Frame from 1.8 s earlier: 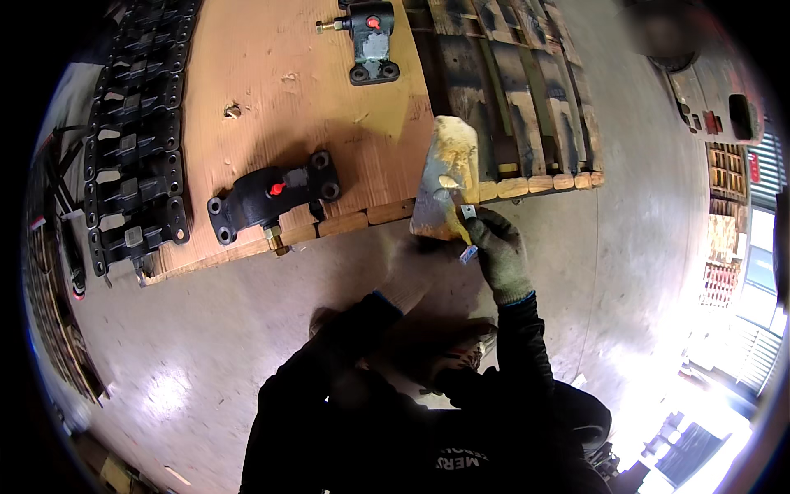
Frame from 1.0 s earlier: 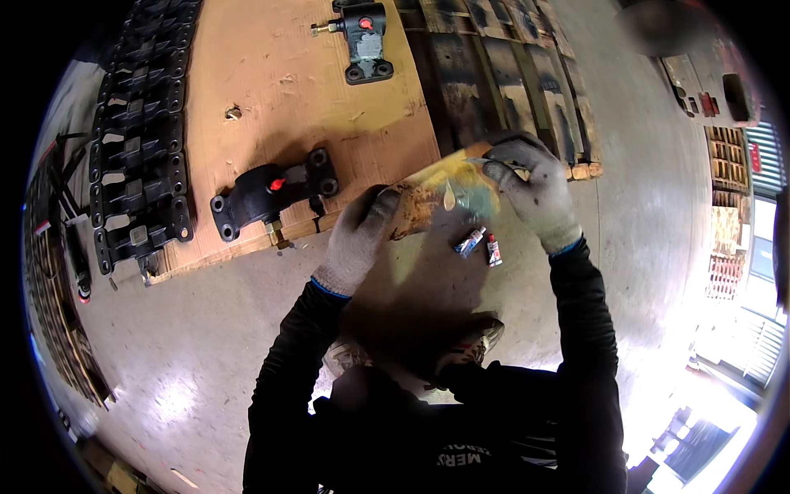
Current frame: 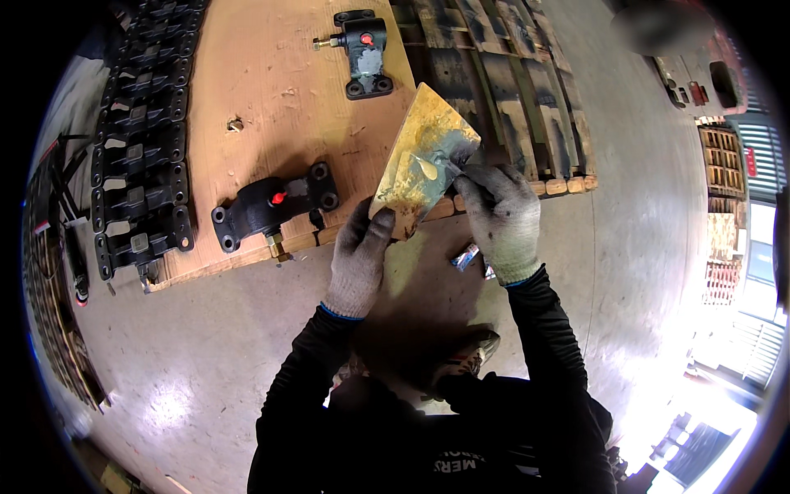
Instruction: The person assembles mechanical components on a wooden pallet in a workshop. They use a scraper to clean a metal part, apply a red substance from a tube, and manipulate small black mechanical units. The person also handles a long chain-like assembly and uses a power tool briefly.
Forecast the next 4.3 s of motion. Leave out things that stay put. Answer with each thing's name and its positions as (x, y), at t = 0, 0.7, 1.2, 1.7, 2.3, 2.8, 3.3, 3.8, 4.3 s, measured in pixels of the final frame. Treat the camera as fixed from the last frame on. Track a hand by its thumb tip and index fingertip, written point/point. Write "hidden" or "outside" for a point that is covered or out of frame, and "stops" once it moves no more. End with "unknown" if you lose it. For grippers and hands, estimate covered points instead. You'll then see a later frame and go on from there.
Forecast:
small thin metal scraper: (456, 170) (457, 173) (453, 180) (452, 180) (452, 184) (459, 180) (448, 189) (454, 177) (453, 188)
right hand: (466, 184)/(469, 173) (470, 186)/(471, 173) (468, 191)/(469, 179) (470, 191)/(469, 178) (467, 198)/(467, 182) (472, 195)/(471, 181) (469, 200)/(467, 186) stops

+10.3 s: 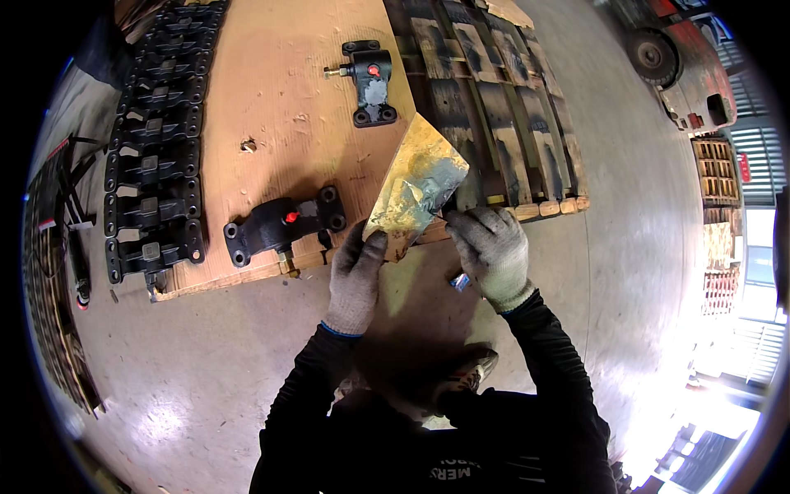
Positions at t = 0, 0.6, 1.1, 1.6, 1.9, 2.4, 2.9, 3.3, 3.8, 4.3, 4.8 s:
small thin metal scraper: (441, 217) (438, 213) (450, 201) (449, 205) (445, 209) (444, 207) (439, 199) (439, 204) (451, 192) (440, 201) (450, 195)
right hand: (461, 228)/(456, 215) (459, 225)/(454, 208) (466, 222)/(462, 205) (464, 224)/(461, 208) (464, 231)/(461, 213) (463, 223)/(463, 208) (463, 222)/(460, 205) (466, 218)/(462, 206) (465, 210)/(465, 195) (464, 216)/(463, 201) (469, 216)/(465, 199)

